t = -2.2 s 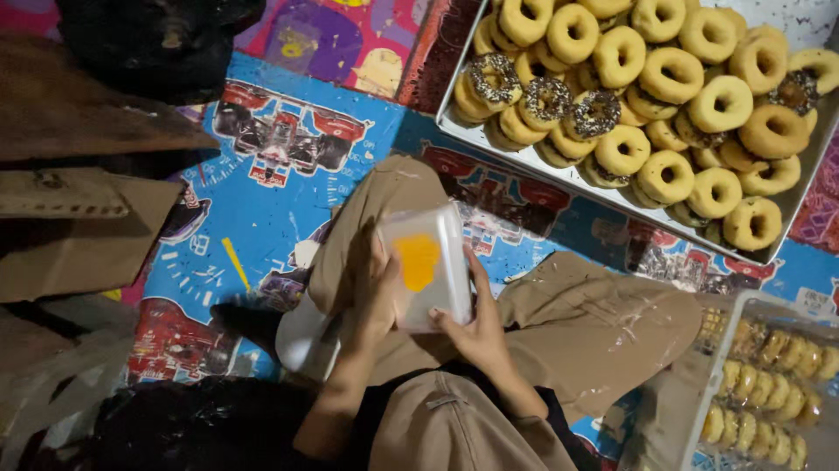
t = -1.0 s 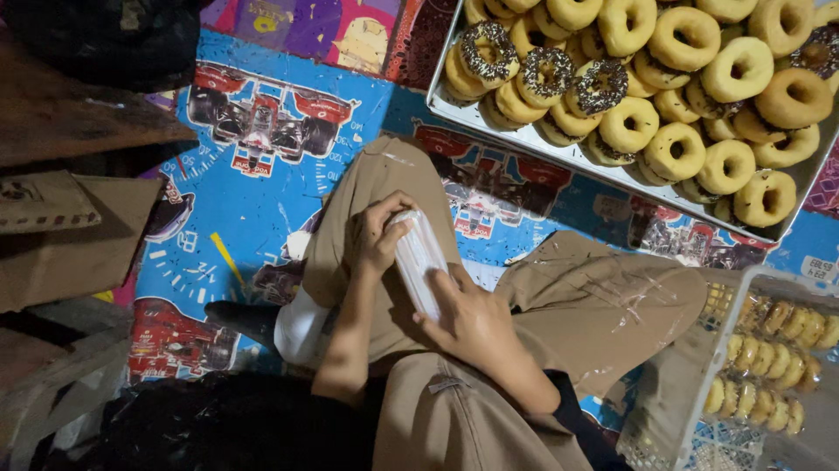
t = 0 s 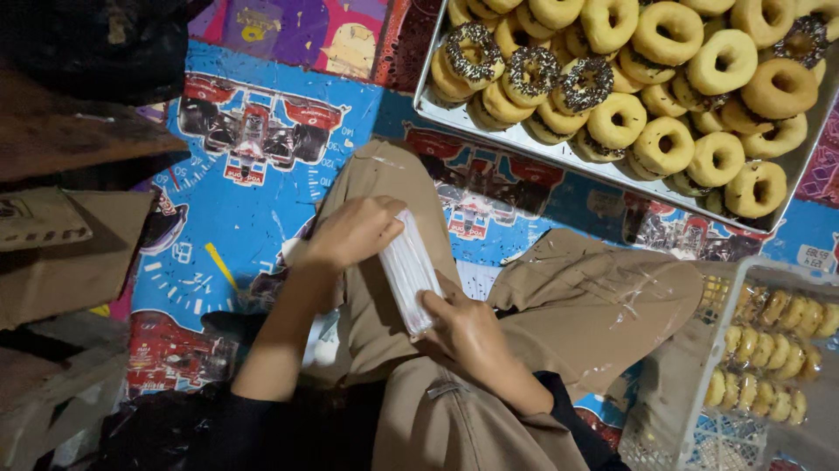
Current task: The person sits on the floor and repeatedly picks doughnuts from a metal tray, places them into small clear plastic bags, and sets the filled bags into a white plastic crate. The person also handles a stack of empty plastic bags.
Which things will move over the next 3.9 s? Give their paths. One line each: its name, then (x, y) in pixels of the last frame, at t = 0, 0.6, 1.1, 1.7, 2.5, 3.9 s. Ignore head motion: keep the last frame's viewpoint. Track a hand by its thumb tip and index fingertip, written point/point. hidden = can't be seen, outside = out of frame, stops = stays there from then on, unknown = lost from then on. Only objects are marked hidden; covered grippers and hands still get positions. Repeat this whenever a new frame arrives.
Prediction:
left hand: (397, 222)/(397, 211) (384, 217)/(396, 206) (414, 257)/(390, 209) (406, 267)/(389, 211) (417, 263)/(388, 200) (414, 278)/(379, 198)
right hand: (424, 334)/(423, 297) (404, 345)/(424, 325) (434, 273)/(441, 266) (437, 280)/(424, 263) (434, 284)/(444, 259) (431, 268)/(429, 261)

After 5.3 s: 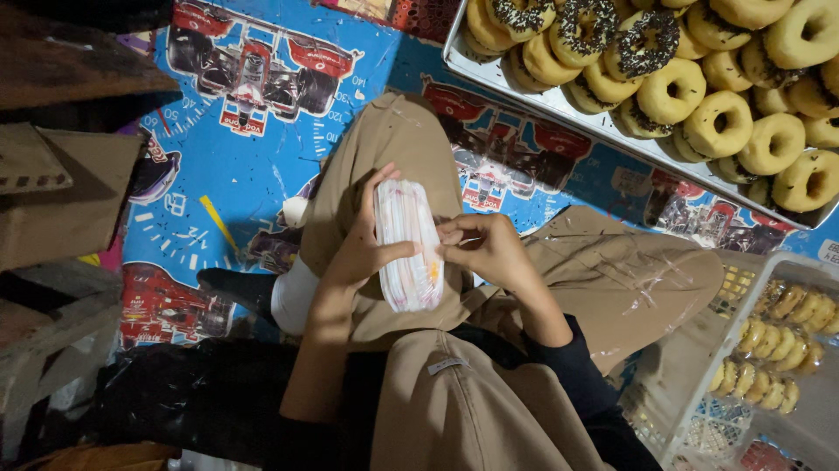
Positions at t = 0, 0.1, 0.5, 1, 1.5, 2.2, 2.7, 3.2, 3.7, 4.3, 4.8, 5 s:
pack of clear plastic bags with yellow logo: (409, 245) (410, 245) (409, 245) (409, 244) (410, 242) (424, 241) (435, 243) (450, 240) (461, 245) (465, 250) (405, 262) (423, 262)
left hand: (414, 252)/(393, 167) (418, 252)/(394, 167) (427, 248)/(392, 168) (424, 248)/(392, 167) (420, 247)/(394, 167) (436, 241)/(399, 166) (445, 240)/(411, 169) (457, 241)/(418, 171) (469, 243)/(428, 172) (494, 251)/(439, 182) (425, 264)/(385, 191) (443, 251)/(400, 193)
right hand: (441, 250)/(439, 231) (442, 250)/(439, 233) (443, 252)/(439, 234) (443, 251)/(438, 233) (439, 245)/(436, 229) (451, 257)/(453, 247) (462, 264)/(468, 246) (488, 258)/(482, 247) (508, 271)/(506, 261) (514, 285)/(514, 278) (447, 316)/(453, 304) (468, 304)/(471, 295)

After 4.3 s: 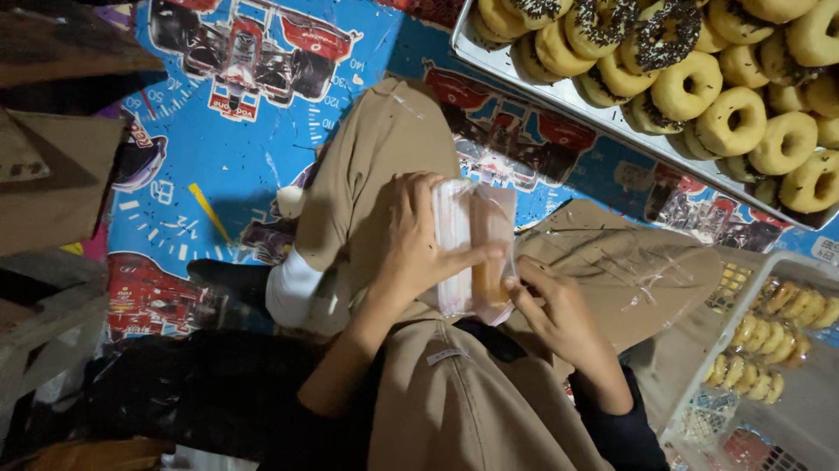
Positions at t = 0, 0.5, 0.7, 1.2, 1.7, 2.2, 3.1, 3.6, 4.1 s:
pack of clear plastic bags with yellow logo: (468, 251) (408, 264) (426, 263) (444, 262) (440, 271) (439, 271) (400, 281) (249, 74) (261, 87)
thin stack of clear bags with yellow logo: hidden hidden hidden hidden hidden (468, 255) (609, 262) (638, 299) (636, 294)
left hand: (495, 251)/(440, 180) (425, 263)/(385, 188) (443, 250)/(400, 190) (451, 241)/(410, 190) (451, 236)/(442, 199) (443, 244)/(456, 205) (364, 304)/(425, 248) (249, 127)/(218, 82) (371, 178)/(352, 118)
right hand: (514, 286)/(514, 279) (447, 317)/(453, 305) (468, 306)/(471, 296) (500, 293)/(494, 288) (482, 301)/(489, 291) (478, 244)/(481, 240) (668, 266)/(652, 263) (677, 297)/(678, 329) (680, 312)/(672, 303)

